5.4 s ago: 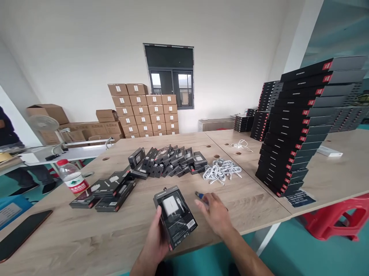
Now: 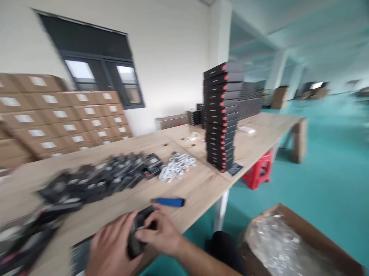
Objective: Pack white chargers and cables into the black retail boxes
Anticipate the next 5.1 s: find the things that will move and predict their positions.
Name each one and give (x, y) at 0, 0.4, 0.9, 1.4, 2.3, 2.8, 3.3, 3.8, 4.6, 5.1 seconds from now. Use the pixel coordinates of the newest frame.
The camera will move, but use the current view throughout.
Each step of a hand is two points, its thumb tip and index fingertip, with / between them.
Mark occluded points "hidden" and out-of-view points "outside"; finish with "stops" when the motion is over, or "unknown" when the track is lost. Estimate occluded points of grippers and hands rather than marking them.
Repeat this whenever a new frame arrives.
black retail charger box: hidden outside outside outside outside outside outside (94, 259) (111, 252) (127, 233)
clear plastic tray with white charger: hidden (155, 217) (140, 223) (139, 228) (129, 238) (135, 241) (145, 226) (136, 216) (138, 225) (124, 204)
coiled white cable: hidden (141, 231) (138, 237) (153, 224) (149, 241) hidden hidden hidden hidden hidden
right hand: (136, 240)/(144, 230) (169, 200)/(172, 203) (147, 238)/(145, 236) (149, 229)/(151, 228) (141, 239)/(133, 223) (151, 196)/(154, 184) (160, 213)/(159, 207) (151, 215)/(159, 195) (144, 228)/(143, 213) (137, 195)/(127, 193)

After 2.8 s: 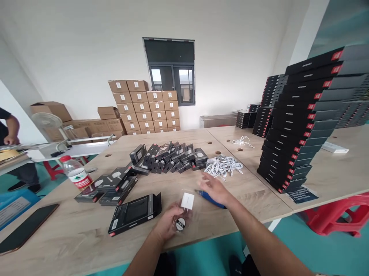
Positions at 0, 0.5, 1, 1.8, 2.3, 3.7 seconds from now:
black retail charger box: (135, 213) (141, 213) (160, 209) (172, 211) (183, 202) (182, 205)
clear plastic tray with white charger: (184, 212) (191, 203) (188, 192) (190, 200) (181, 179) (181, 203)
left hand: (185, 212)/(190, 206) (152, 218)/(155, 198) (168, 218)/(169, 187) (174, 224)/(180, 189) (181, 191)/(166, 174) (170, 194)/(176, 191)
right hand: (199, 181)/(201, 171) (205, 199)/(202, 193) (201, 197)/(205, 182) (195, 205)/(192, 192) (191, 176)/(183, 171) (185, 192)/(183, 190)

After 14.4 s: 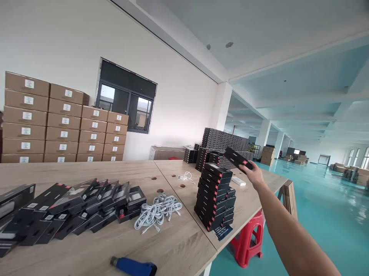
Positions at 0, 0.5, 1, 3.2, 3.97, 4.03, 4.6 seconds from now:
black retail charger box: (238, 159) (237, 173) (235, 190) hidden hidden hidden hidden
blue utility knife: (134, 267) (134, 267) (134, 267) hidden (68, 257) (66, 261) (64, 256)
shrink-wrapped black retail charger box: hidden hidden hidden (43, 264) (40, 264) (39, 265) (58, 264)

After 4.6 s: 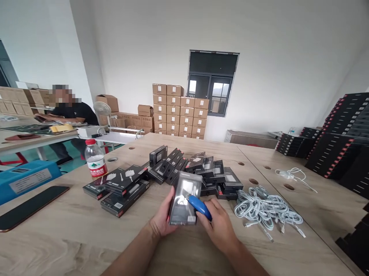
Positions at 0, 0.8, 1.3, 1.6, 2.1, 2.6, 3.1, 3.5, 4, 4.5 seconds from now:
blue utility knife: (198, 205) (205, 207) (193, 215) (203, 211) (199, 207) (205, 201) (214, 200) (216, 235) (228, 255) (228, 255)
shrink-wrapped black retail charger box: (186, 199) (191, 210) (189, 225) (185, 192) (181, 186) (185, 190) (185, 204) (167, 191) (196, 205) (203, 246)
left hand: (177, 186)/(192, 193) (183, 191)/(201, 214) (186, 197)/(201, 222) (174, 184)/(191, 191) (188, 202)/(190, 185) (196, 208)/(195, 200) (191, 213)/(194, 199) (160, 182)/(168, 177) (186, 195)/(201, 205) (190, 249)/(216, 241)
right hand: (201, 210)/(202, 211) (206, 210)/(208, 207) (197, 220)/(199, 215) (202, 214)/(202, 204) (198, 217)/(197, 213) (200, 204)/(200, 209) (208, 201)/(207, 207) (212, 230)/(217, 231) (207, 207)/(213, 222) (248, 192)/(248, 203)

